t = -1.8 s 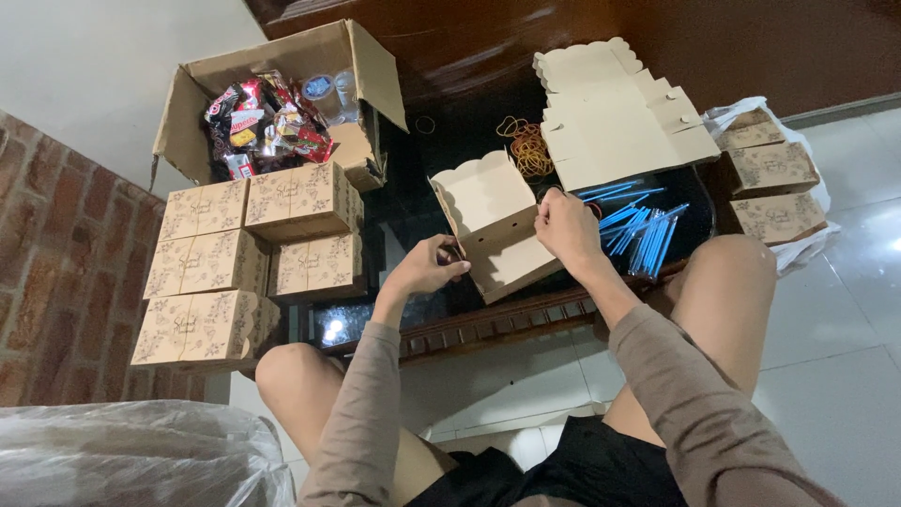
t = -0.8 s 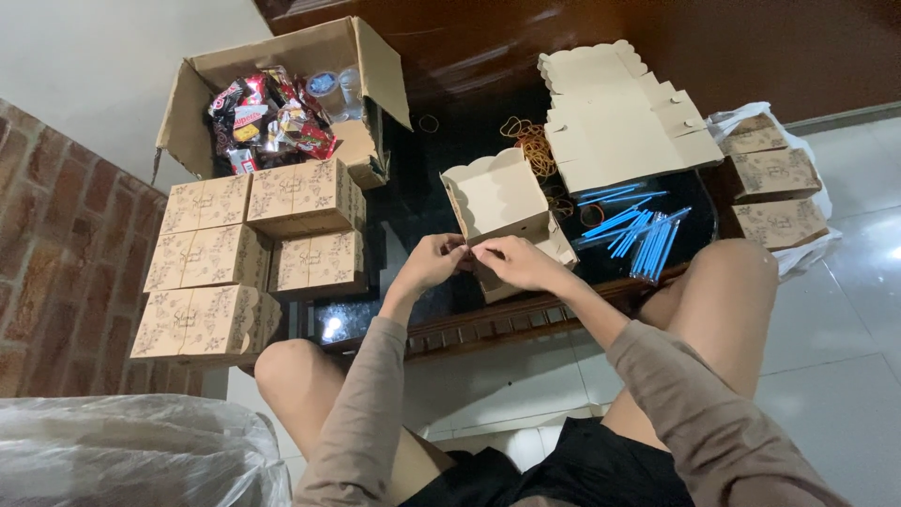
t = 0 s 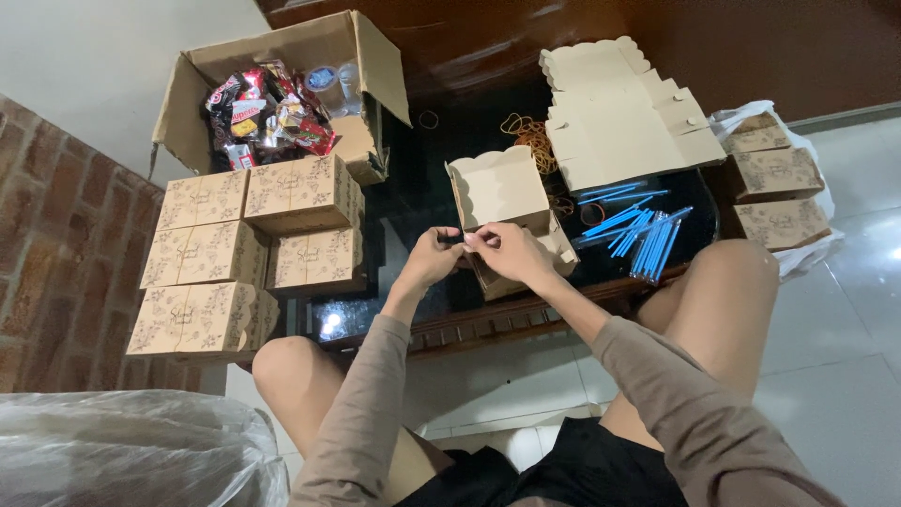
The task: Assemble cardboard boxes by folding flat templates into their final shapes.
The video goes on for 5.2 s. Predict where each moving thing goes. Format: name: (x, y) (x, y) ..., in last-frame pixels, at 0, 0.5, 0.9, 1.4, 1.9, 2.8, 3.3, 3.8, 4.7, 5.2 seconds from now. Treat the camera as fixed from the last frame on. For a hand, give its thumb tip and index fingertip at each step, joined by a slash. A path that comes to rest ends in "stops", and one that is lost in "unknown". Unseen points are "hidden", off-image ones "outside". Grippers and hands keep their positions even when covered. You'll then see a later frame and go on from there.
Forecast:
left hand: (465, 249)/(458, 234) (461, 250)/(455, 238) (464, 251)/(455, 236) (464, 251)/(452, 239) (460, 251)/(454, 237) (472, 246)/(471, 242) (473, 246)/(468, 246) (468, 245)/(467, 248) (468, 249)/(465, 248) (472, 231)/(456, 215)
right hand: (469, 240)/(471, 241) (477, 252)/(476, 251) (480, 250)/(477, 250) (480, 253)/(479, 254) (480, 253)/(477, 254) (479, 247)/(475, 248) (480, 250)/(481, 253) (486, 253)/(489, 257) (489, 262)/(487, 272) (490, 255)/(495, 269)

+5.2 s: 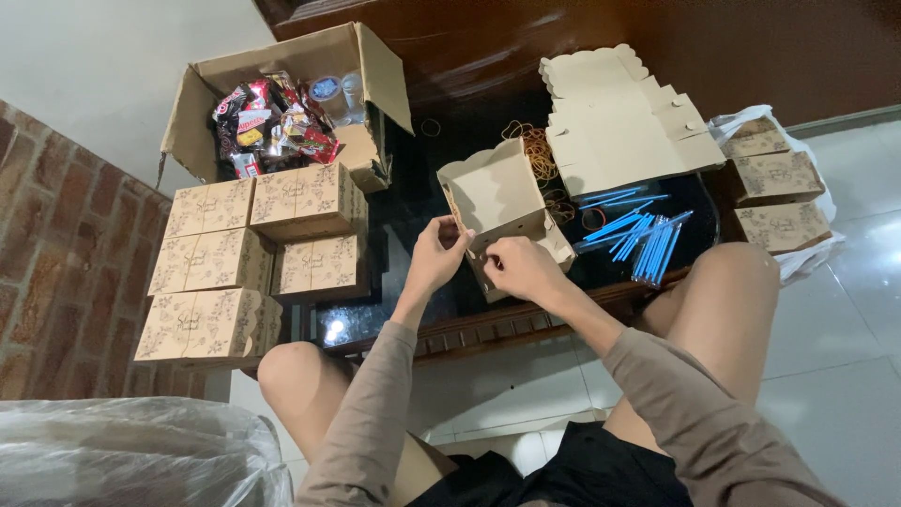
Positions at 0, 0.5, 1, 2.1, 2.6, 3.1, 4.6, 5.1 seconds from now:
kraft cardboard box with scalloped lid: (503, 221) (502, 221) (502, 231) (498, 245) (494, 247) (488, 253) (481, 250) (481, 247)
left hand: (473, 236)/(458, 221) (455, 232)/(456, 217) (453, 215)/(443, 190) (459, 217)/(428, 192) (435, 222)/(445, 210) (438, 213)/(442, 206) (430, 223)/(435, 205) (423, 205)/(429, 207)
right hand: (491, 261)/(497, 274) (535, 193)/(564, 161) (528, 196)/(552, 157) (508, 204)/(526, 172) (544, 192)/(531, 193) (520, 205)/(517, 201) (520, 200)/(518, 191) (522, 187)/(533, 198)

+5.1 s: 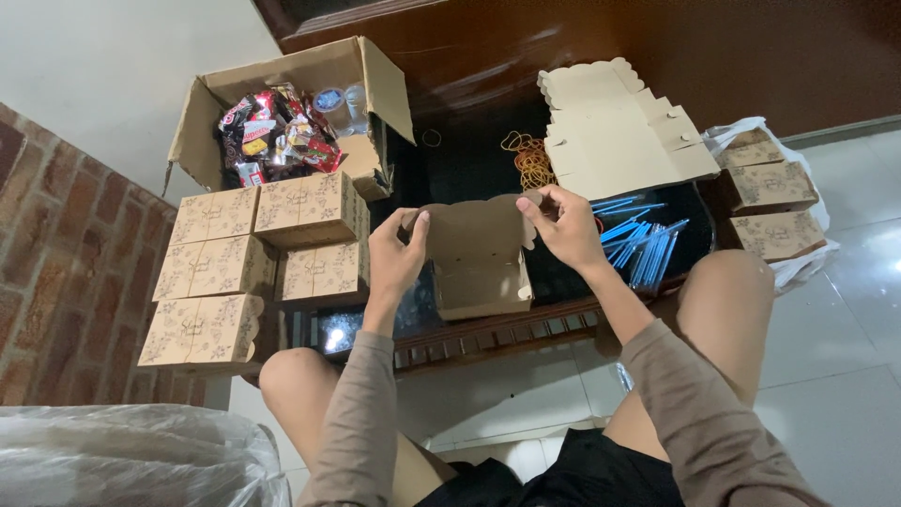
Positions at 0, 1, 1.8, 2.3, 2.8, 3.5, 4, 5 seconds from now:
kraft cardboard box with scalloped lid: (479, 256) (475, 253) (469, 265) (452, 277) (447, 278) (449, 274) (504, 251) (498, 271)
left hand: (421, 215)/(428, 218) (404, 233)/(432, 200) (454, 229)/(447, 200) (467, 241)/(477, 218) (465, 243)/(476, 219) (461, 247)/(477, 222) (430, 237)/(443, 202) (455, 235)/(457, 227)
right hand: (519, 198)/(530, 208) (534, 206)/(515, 197) (506, 220)/(506, 212) (484, 242)/(483, 241) (488, 265)/(491, 259) (492, 233)/(489, 232) (543, 181)/(535, 179) (464, 249)/(468, 223)

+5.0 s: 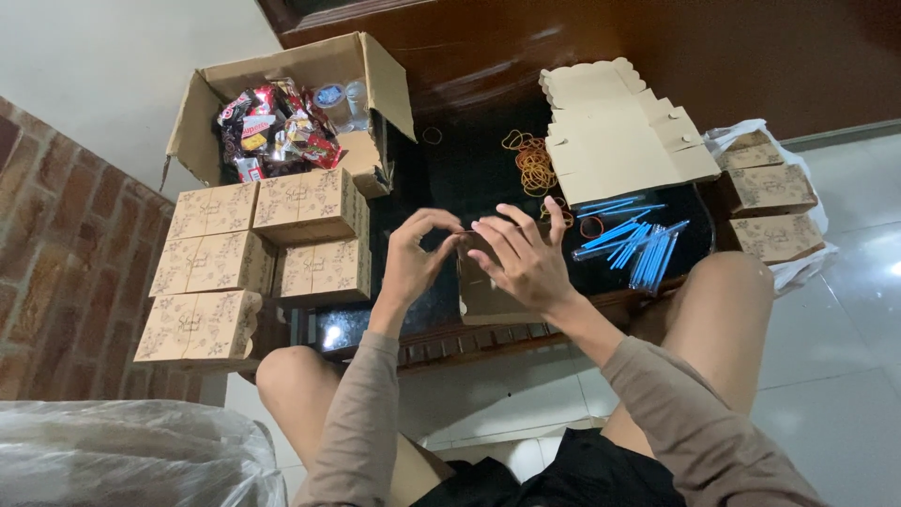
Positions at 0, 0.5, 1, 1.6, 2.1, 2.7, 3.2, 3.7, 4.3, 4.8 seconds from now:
kraft cardboard box with scalloped lid: (504, 275) (498, 277) (496, 275) (499, 277) (504, 277) (498, 266) stops
left hand: (462, 237)/(464, 229) (468, 243)/(469, 238) (462, 240)/(468, 235) (463, 242)/(470, 234) (457, 259)/(463, 259) (463, 242)/(450, 215) (438, 224)/(425, 210) (436, 229)/(449, 204) (446, 238)/(453, 217) (447, 246)/(449, 217)
right hand: (470, 251)/(475, 225) (470, 258)/(485, 230) (476, 241)/(483, 228) (484, 239)/(484, 233) (484, 242)/(482, 236) (530, 215)/(530, 182) (548, 205)/(555, 184) (547, 206)/(536, 191) (548, 220)/(534, 199) (535, 224)/(534, 197)

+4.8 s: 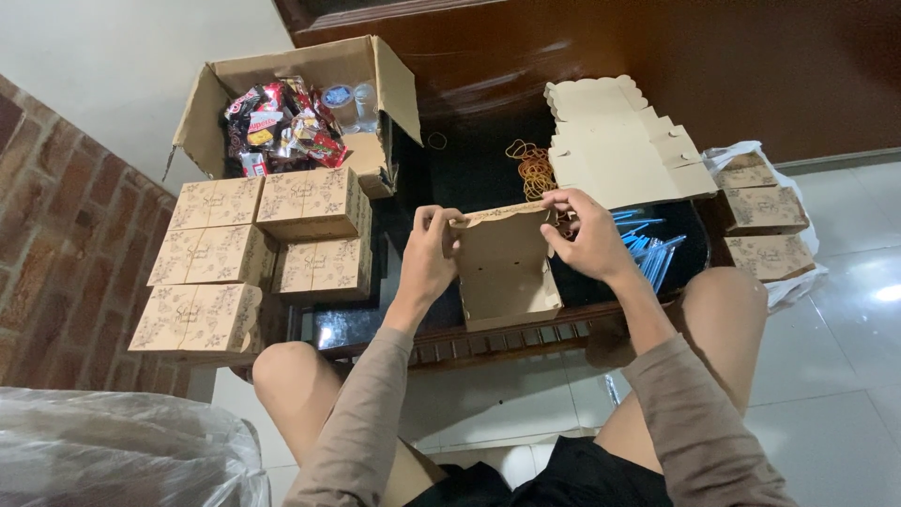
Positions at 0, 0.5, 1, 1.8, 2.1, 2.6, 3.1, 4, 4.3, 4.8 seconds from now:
kraft cardboard box with scalloped lid: (507, 265) (505, 263) (494, 253) (453, 259) (452, 255) (447, 257) stops
left hand: (455, 247)/(459, 219) (447, 233)/(455, 219) (487, 246)/(482, 245) (497, 248)/(499, 238) (491, 246)/(497, 242) (486, 242)/(487, 240) (483, 239)/(483, 241) (486, 240)/(484, 243) (486, 241)/(484, 245) (493, 244)/(488, 246)
right hand: (542, 230)/(543, 204) (553, 216)/(551, 201) (552, 222)/(557, 217) (501, 255)/(495, 223) (492, 257)/(494, 226) (501, 243)/(500, 241) stops

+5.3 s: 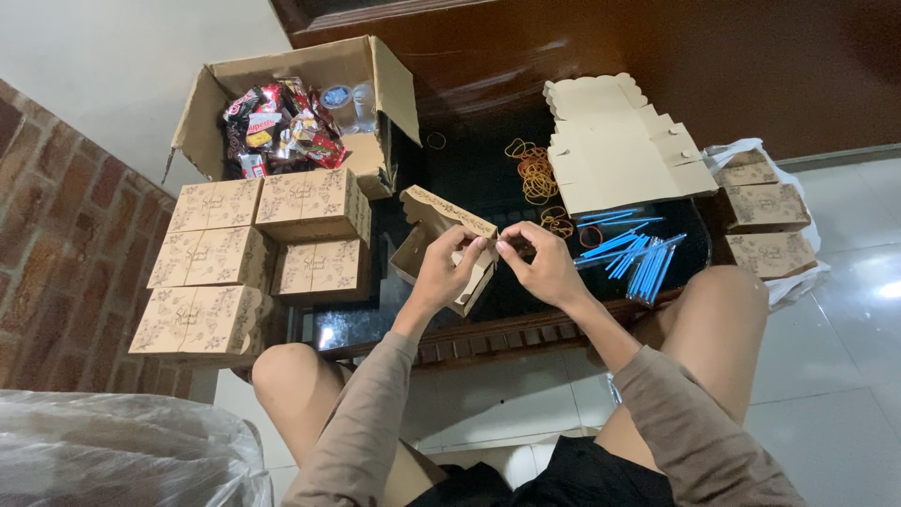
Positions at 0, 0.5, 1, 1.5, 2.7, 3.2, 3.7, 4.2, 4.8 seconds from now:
kraft cardboard box with scalloped lid: (445, 249) (445, 249) (443, 250) (443, 249) (501, 246) (506, 243) (535, 245) stops
left hand: (487, 242)/(486, 244) (488, 247)/(488, 245) (482, 244)/(487, 248) (488, 246)/(487, 249) (443, 227)/(438, 220) (455, 231)/(450, 225) (489, 254)/(490, 231) (487, 252)/(484, 229) (492, 257)/(489, 237)
right hand: (499, 241)/(499, 240) (498, 249)/(497, 245) (496, 247)/(490, 229) (487, 254)/(490, 234) (559, 204)/(556, 199) (542, 211)/(553, 211) (486, 246)/(491, 239) (499, 234)/(499, 235) (502, 231)/(505, 235)

